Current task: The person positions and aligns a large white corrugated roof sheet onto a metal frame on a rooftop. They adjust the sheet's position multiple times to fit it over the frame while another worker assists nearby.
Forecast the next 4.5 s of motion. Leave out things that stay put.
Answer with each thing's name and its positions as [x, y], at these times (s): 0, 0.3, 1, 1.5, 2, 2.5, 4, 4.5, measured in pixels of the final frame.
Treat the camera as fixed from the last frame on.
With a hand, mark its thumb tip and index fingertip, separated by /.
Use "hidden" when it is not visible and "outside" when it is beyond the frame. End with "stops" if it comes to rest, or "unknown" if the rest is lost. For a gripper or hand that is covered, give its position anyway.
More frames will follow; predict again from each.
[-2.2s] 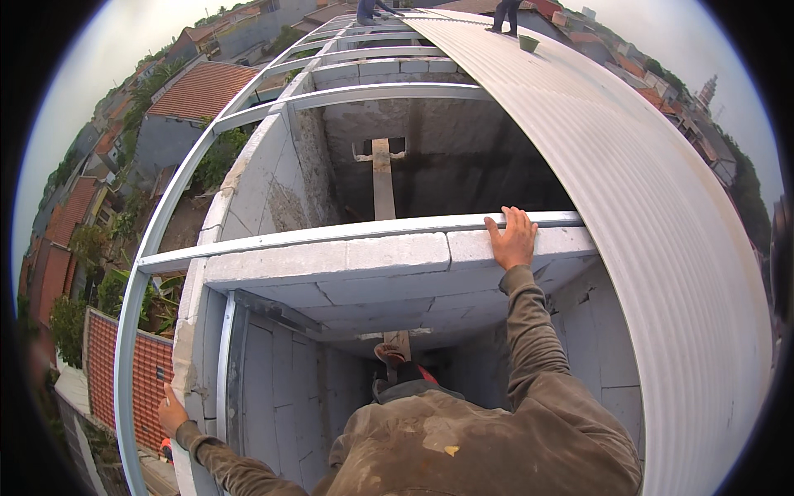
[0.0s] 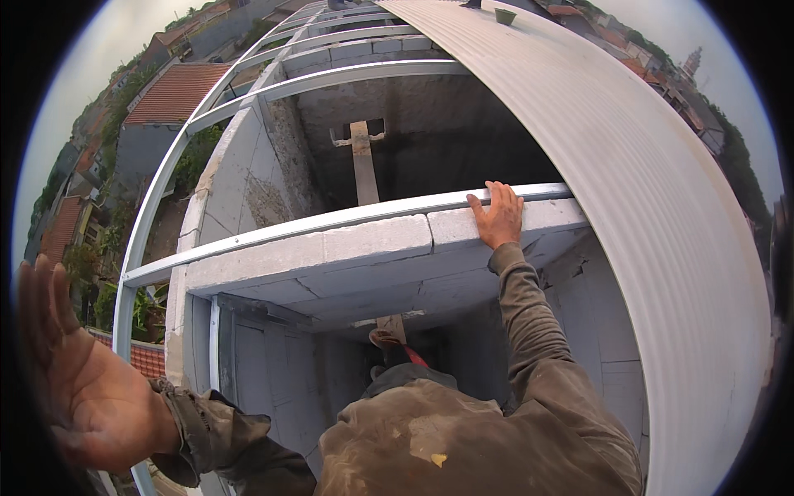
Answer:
right hand: [475, 198]/[496, 185] [466, 196]/[488, 183] [470, 200]/[493, 186] [478, 205]/[499, 189] [477, 207]/[498, 187] [331, 122]/[327, 99] [299, 237]/[297, 223] [303, 244]/[302, 227]

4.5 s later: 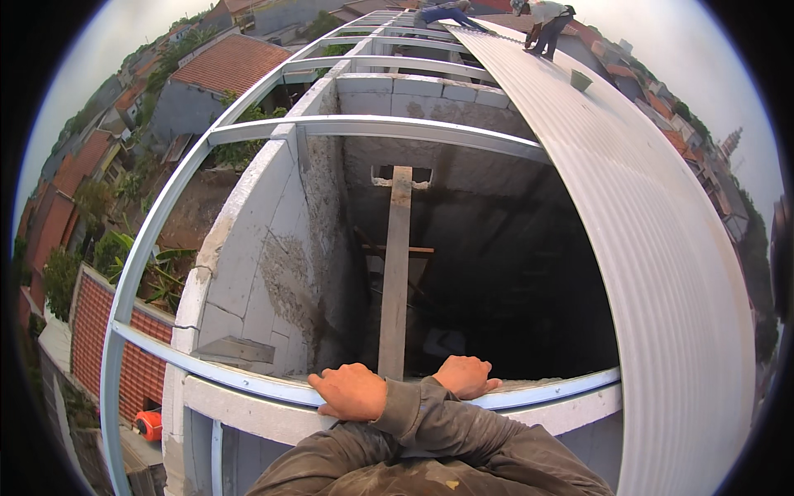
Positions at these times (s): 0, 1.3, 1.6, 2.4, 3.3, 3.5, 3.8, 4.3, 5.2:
right hand: [323, 411]/[322, 386] [327, 416]/[321, 386] [327, 412]/[324, 387] [327, 409]/[323, 388] [324, 400]/[322, 389] [324, 399]/[324, 390] [325, 401]/[323, 389] [326, 396]/[324, 390] [314, 388]/[313, 381]

